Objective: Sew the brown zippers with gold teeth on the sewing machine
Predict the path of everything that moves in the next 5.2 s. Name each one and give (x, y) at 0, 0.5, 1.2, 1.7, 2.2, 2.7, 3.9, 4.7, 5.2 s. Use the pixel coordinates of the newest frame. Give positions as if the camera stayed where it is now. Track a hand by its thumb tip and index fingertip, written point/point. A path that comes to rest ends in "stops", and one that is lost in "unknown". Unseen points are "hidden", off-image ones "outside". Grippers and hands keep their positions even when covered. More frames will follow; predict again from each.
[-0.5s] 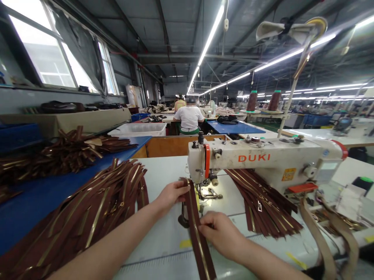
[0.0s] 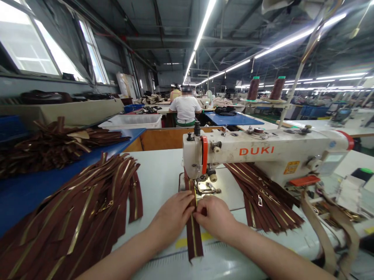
right hand: (197, 214)/(198, 218) (207, 216)/(200, 219) (211, 219)/(205, 220) (204, 213)/(197, 207) (202, 208)/(195, 202) (213, 251)/(198, 249) (201, 210)/(196, 208) (209, 185)/(206, 186) (193, 182)/(192, 182)

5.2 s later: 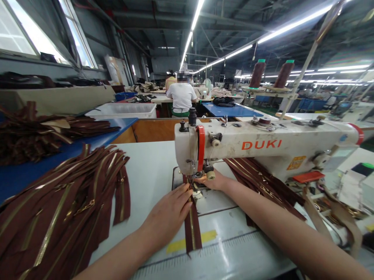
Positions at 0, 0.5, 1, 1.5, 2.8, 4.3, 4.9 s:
left hand: (190, 202)/(194, 192) (190, 203)/(194, 195) (190, 199)/(195, 190) (192, 201)/(194, 190) (193, 209)/(195, 193) (193, 209)/(194, 193) (193, 250)/(203, 235)
right hand: (188, 178)/(187, 178) (190, 178)/(188, 179) (189, 175)/(187, 175) (191, 174)/(187, 174) (194, 179)/(190, 177) (198, 174)/(195, 177) (210, 237)/(203, 243)

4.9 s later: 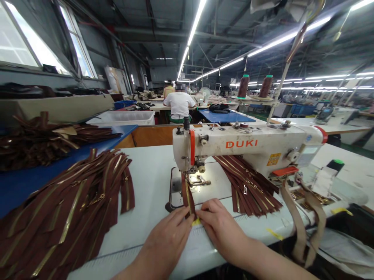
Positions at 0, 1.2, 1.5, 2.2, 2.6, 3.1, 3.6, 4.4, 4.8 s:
brown zipper with gold teeth: (188, 196) (188, 195) (187, 193) (187, 192) (187, 193) (187, 190) (186, 182) (186, 183) (184, 179)
left hand: (188, 228)/(196, 219) (188, 227)/(202, 217) (185, 229)/(200, 218) (185, 229)/(197, 222) (185, 229)/(200, 218) (185, 225)/(198, 215) (187, 203)/(193, 198) (183, 203)/(189, 195) (181, 190)/(187, 187)
right hand: (202, 220)/(196, 225) (202, 232)/(193, 228) (201, 206)/(194, 208) (192, 206)/(191, 206) (192, 207)/(192, 204) (192, 203)/(194, 201) (191, 192)/(191, 194) (193, 196)/(193, 198) (193, 192)/(192, 194)

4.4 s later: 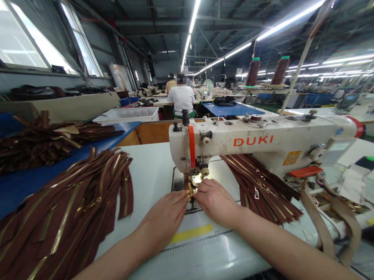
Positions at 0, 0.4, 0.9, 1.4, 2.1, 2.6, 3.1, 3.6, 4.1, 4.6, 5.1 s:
brown zipper with gold teeth: (188, 185) (186, 180) (186, 177) (182, 190) (177, 191) (203, 269) (148, 224) (138, 236) (135, 234) (130, 239) (131, 239)
left hand: (185, 208)/(191, 198) (183, 193)/(190, 188) (185, 192)/(190, 186) (170, 256)/(183, 232) (176, 210)/(182, 215) unknown
right hand: (196, 200)/(196, 202) (196, 195)/(195, 197) (197, 196)/(194, 198) (196, 198)/(195, 203) (221, 242)/(211, 242) (232, 243)/(234, 252) (187, 200)/(188, 208) (187, 199)/(190, 207) (191, 203)/(186, 205) (188, 199)/(188, 203) (190, 198)/(189, 202)

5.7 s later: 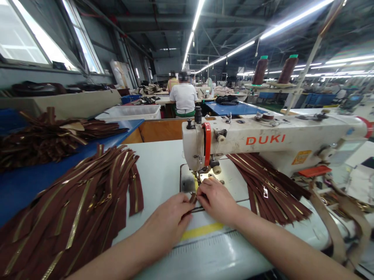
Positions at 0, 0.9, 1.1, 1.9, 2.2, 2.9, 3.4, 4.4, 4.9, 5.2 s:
brown zipper with gold teeth: (161, 237) (195, 244) (198, 241) (202, 235) (203, 229) (203, 229) (203, 228) (210, 235) (214, 232) (212, 230)
left hand: (188, 214)/(197, 213) (188, 220)/(200, 211) (192, 212)/(203, 203) (194, 203)/(204, 194) (195, 197)/(203, 189) (195, 196)/(204, 191) (196, 197)/(204, 194) (211, 265)/(219, 249) (217, 245)/(220, 234) (219, 249)/(221, 243)
right hand: (199, 195)/(199, 200) (200, 192)/(199, 196) (208, 186)/(205, 190) (205, 204)/(204, 207) (205, 198)/(205, 202) (205, 199)/(203, 199) (206, 199)/(204, 200) (219, 225)/(214, 234) (219, 223)/(217, 234) (218, 224)/(214, 232)

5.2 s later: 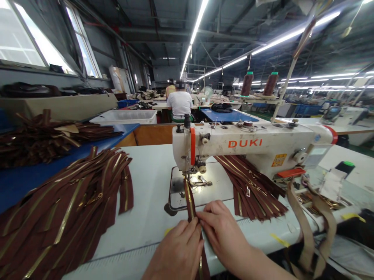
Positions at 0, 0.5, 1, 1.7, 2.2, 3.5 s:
brown zipper with gold teeth: (196, 226) (195, 224) (193, 230) (194, 231) (194, 230) (189, 209)
left hand: (201, 242)/(204, 238) (198, 245)/(205, 240) (187, 218)/(198, 214) (187, 218)/(198, 215) (187, 219)/(197, 216) (185, 201)/(191, 194)
right hand: (203, 221)/(199, 228) (199, 229)/(196, 225) (199, 232)/(195, 225) (203, 224)/(198, 226) (201, 227)/(197, 223) (195, 197)/(193, 196)

